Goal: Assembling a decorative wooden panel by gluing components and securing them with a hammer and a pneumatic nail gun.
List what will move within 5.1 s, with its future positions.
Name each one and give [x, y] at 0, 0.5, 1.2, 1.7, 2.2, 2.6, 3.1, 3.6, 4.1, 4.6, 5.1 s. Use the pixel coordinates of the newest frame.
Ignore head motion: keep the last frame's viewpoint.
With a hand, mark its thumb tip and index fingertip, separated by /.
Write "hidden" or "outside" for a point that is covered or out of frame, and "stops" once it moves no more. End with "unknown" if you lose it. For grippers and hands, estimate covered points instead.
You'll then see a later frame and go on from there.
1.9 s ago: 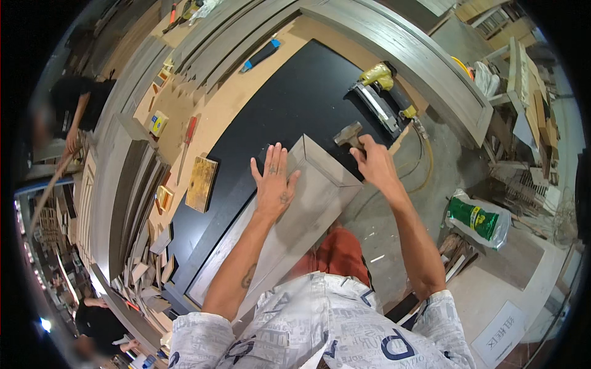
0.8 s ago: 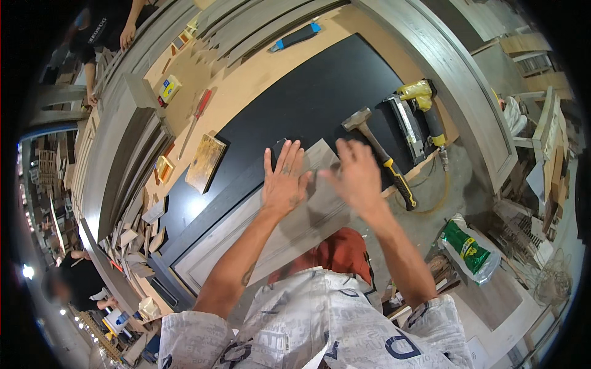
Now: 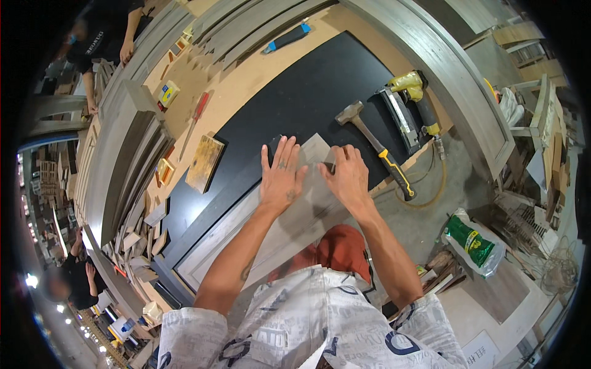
rectangular mitred wooden frame: [268, 214] [280, 219] [282, 222] [260, 229] [258, 232] [254, 235] [250, 232] [251, 234] [250, 229] [251, 232] [247, 238]
flat grey wood-grain panel: [272, 218] [283, 222] [283, 224] [263, 231] [259, 234] [256, 237] [252, 233] [252, 236] [252, 232] [252, 234] [249, 238]
left hand: [304, 167]/[295, 146] [332, 185]/[342, 162] [338, 189]/[356, 179] [252, 229]/[244, 217] [200, 278]/[195, 279] [205, 275]/[202, 278] [207, 275]/[199, 277] [206, 276]/[198, 277] [203, 276]/[198, 277] [205, 275]/[196, 278] [214, 286]/[208, 290]
right hand: [324, 167]/[334, 151] [367, 205]/[376, 190] [369, 190]/[373, 180] [336, 186]/[349, 171] [346, 176]/[360, 164] [350, 167]/[367, 155] [353, 164]/[368, 152] [356, 158]/[373, 148] [361, 154]/[377, 146] [359, 157]/[375, 144] [365, 162]/[382, 156]

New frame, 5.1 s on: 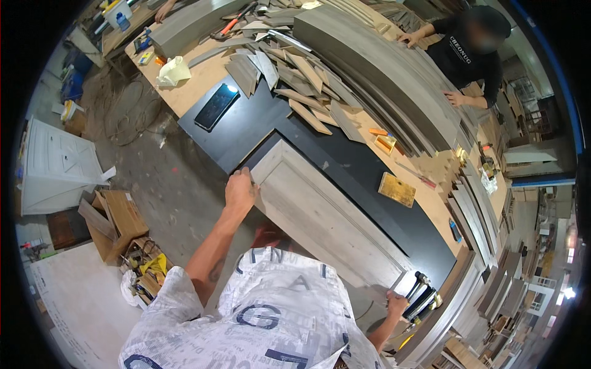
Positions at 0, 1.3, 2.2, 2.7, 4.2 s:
hammer with yellow and black handle: [413, 292] [413, 292] [423, 290] [318, 207] [293, 199]
rectangular mitred wooden frame: [323, 221] [337, 236] [328, 222] [314, 216] [302, 206]
flat grey wood-grain panel: [323, 223] [350, 243] [329, 233] [305, 216] [309, 211]
left hand: [255, 185]/[248, 175] [241, 177]/[235, 170] [244, 184]/[239, 179] [252, 191]/[248, 186] [257, 195]/[246, 188]
right hand: [389, 292]/[393, 300] [381, 299]/[382, 303] [415, 294]/[420, 293] [321, 214]/[322, 206] [292, 202]/[292, 195]

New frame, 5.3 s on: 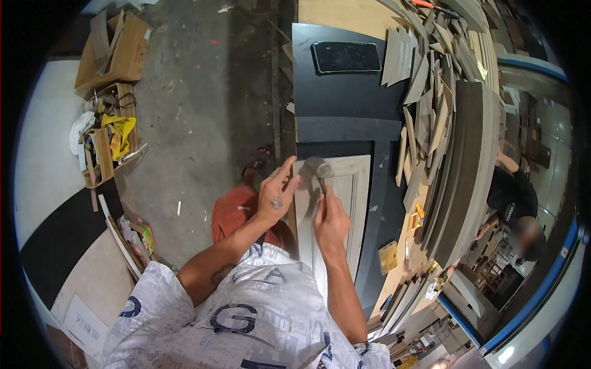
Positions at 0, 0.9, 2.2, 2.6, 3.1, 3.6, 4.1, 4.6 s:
hammer with yellow and black handle: [324, 192] [329, 204] [388, 225] stops
rectangular mitred wooden frame: [332, 231] [330, 233] [325, 253] [337, 285] [355, 285] [351, 293] [162, 197] [216, 246]
flat grey wood-grain panel: [328, 232] [324, 236] [358, 294] [358, 294] [358, 294] [358, 294] [334, 261] [405, 266]
left hand: [297, 180]/[293, 158] [299, 184]/[289, 156] [304, 147]/[317, 131] [339, 116]/[335, 129] [354, 146]/[377, 113] outside/[455, 342] unknown
right hand: [323, 199]/[326, 185] [328, 200]/[331, 188] [313, 304]/[319, 312] [332, 335]/[332, 325] [343, 336]/[353, 327] [340, 280]/[356, 267] [295, 268]/[318, 257] [411, 281]/[414, 276]

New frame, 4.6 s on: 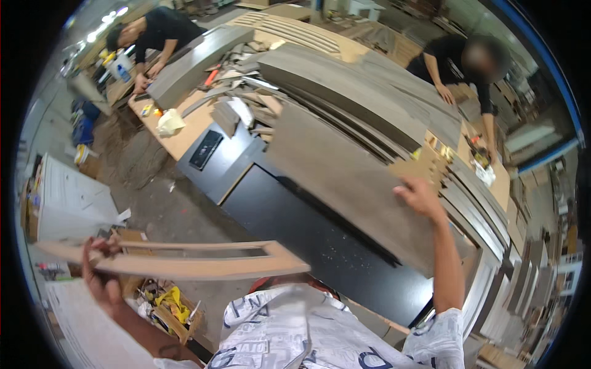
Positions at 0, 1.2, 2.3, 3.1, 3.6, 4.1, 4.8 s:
rectangular mitred wooden frame: [180, 260] [314, 251] [314, 234] [317, 235] [316, 246] [322, 247] [310, 244]
flat grey wood-grain panel: [360, 189] [376, 187] stops
left hand: [87, 253]/[92, 239] [284, 252]/[294, 251] [235, 227]/[242, 237] [223, 218]/[219, 216] [253, 211]/[246, 192] [236, 188]/[220, 173] [238, 189]/[221, 169]
right hand: [395, 191]/[399, 185] [396, 287]/[409, 278] [391, 285]/[407, 278] [390, 277]/[407, 274] [388, 293]/[402, 294] [381, 291]/[396, 288] [391, 301]/[400, 299]

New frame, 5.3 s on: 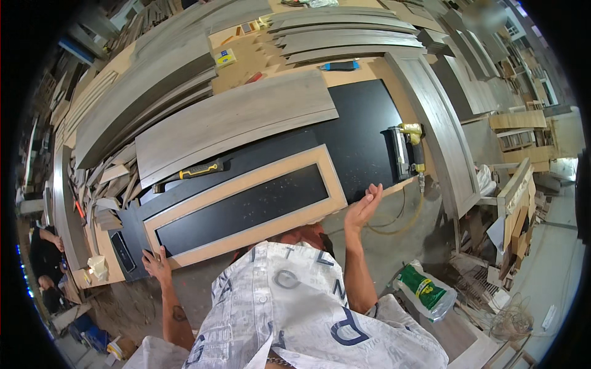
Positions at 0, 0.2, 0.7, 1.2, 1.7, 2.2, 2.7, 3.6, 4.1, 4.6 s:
rectangular mitred wooden frame: [246, 208] [243, 203] [236, 208] [212, 218] stops
plastic bag of cream-coloured glue: [98, 268] [98, 268] [98, 268] [98, 268] [97, 259] [75, 277] [173, 233] [165, 248] stops
left hand: [162, 247]/[142, 249] [159, 244]/[140, 245] [168, 241]/[156, 236] [109, 264]/[108, 266] [94, 258]/[93, 259] [75, 280]/[74, 279] [154, 277]/[158, 277] [182, 260]/[192, 261] [182, 259]/[194, 260] [166, 267]/[172, 264]
right hand: [371, 192]/[381, 182] [349, 169]/[354, 159] [319, 141]/[322, 132] [295, 186]/[298, 176] [235, 213]/[235, 206] [120, 246]/[126, 246] [166, 229]/[176, 219] [162, 247]/[162, 232] [161, 246]/[159, 232] [159, 241]/[161, 225]

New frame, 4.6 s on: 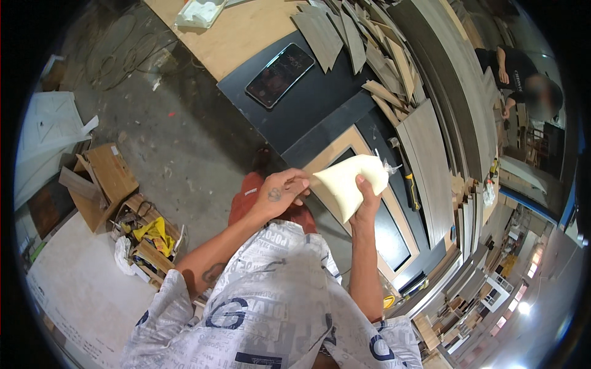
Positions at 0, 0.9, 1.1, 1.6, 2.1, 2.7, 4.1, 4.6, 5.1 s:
plastic bag of cream-coloured glue: [348, 183] [350, 185] [348, 185] [354, 188] [336, 186] [351, 192] [356, 173] [371, 160] [381, 156]
left hand: [307, 180]/[309, 183] [316, 179]/[311, 182] [314, 179]/[311, 183] [265, 143]/[269, 145] [170, 80]/[175, 80] [203, 67]/[208, 65] [209, 190]/[210, 199] [207, 195]/[209, 199] [205, 203]/[207, 201]
right hand: [357, 178]/[363, 165] [359, 182]/[360, 166] [357, 182]/[356, 166] [367, 184]/[359, 170] [340, 182]/[345, 173] [359, 191]/[363, 180] [360, 168]/[368, 157] [378, 155]/[386, 146] [389, 150]/[397, 146]

